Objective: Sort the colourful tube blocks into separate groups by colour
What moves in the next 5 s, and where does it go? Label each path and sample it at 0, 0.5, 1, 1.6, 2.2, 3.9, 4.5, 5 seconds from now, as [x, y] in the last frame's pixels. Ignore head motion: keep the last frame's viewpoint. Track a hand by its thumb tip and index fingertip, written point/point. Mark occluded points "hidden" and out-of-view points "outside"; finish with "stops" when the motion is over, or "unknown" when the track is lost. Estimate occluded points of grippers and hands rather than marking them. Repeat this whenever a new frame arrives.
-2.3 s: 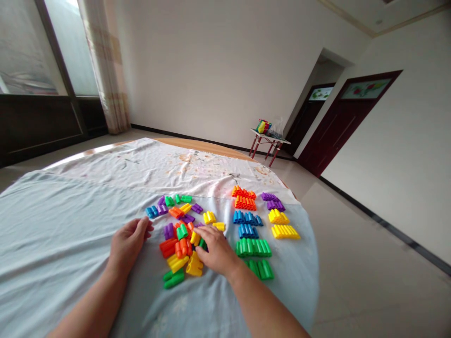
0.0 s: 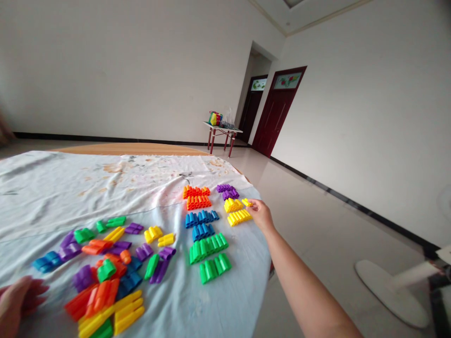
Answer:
small yellow tube block: [247, 203] [241, 217] [238, 217] hidden hidden hidden hidden hidden
orange three-tube block: [103, 296] [103, 296] [103, 296] [103, 296] [119, 299] [156, 242] [198, 187] [198, 189]
right hand: [249, 207]/[247, 201] [239, 220]/[237, 215] [230, 218]/[228, 214] [113, 308]/[97, 299] [100, 330]/[118, 294] [160, 254]/[152, 226] [203, 191]/[195, 182] [201, 193]/[193, 186]

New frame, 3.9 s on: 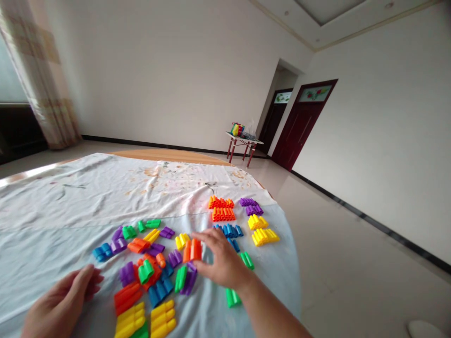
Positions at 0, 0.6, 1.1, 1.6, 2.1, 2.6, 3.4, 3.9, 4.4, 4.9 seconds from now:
orange three-tube block: [192, 250] [224, 197] [224, 199] hidden hidden hidden hidden hidden hidden hidden
green two-tube block: [180, 278] [180, 278] [180, 278] [180, 278] [179, 283] [178, 285] [179, 282] [167, 314] [174, 316] [204, 279]
right hand: [196, 263]/[192, 234] [229, 203]/[222, 192] [227, 204]/[219, 195] [204, 219]/[197, 213] [175, 292]/[169, 277] [173, 292]/[167, 277] [179, 294]/[177, 270] [182, 310]/[163, 312] outside/[169, 306] [206, 293]/[196, 270]

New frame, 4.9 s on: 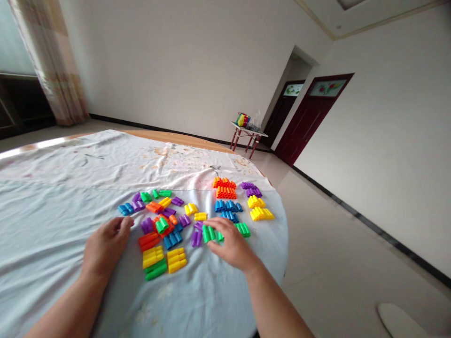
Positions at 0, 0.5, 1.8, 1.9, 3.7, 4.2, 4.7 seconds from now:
green two-tube block: [209, 234] [241, 227] hidden hidden hidden hidden hidden
long purple tube block: [197, 238] [197, 238] [192, 241] [191, 236] [261, 182] [255, 186] [251, 184]
right hand: [211, 242]/[203, 224] [238, 238]/[232, 221] [194, 244]/[185, 239] [194, 241]/[185, 233] [262, 185]/[258, 179] [257, 187]/[253, 183] [253, 179]/[249, 174]

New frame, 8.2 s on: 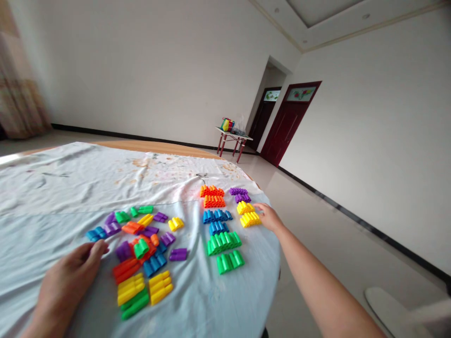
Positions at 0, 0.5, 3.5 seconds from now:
right hand: [260, 216]/[251, 207] [179, 262]/[169, 249] [173, 256]/[170, 250]

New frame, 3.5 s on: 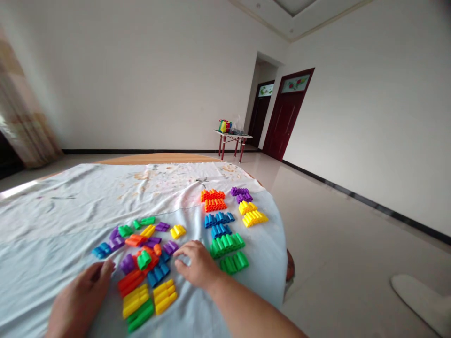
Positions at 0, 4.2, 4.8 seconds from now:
right hand: [177, 263]/[173, 258] [191, 258]/[180, 253] [170, 259]/[162, 247]

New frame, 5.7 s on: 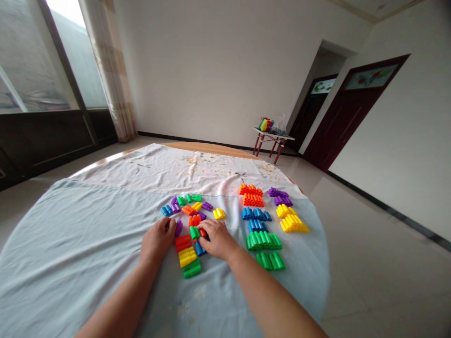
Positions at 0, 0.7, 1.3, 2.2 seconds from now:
long yellow two-tube block: [197, 207] [193, 207] [202, 211] [213, 228]
right hand: [199, 240]/[196, 231] [203, 213]/[194, 209] [204, 212]/[200, 208] [209, 234]/[212, 227]

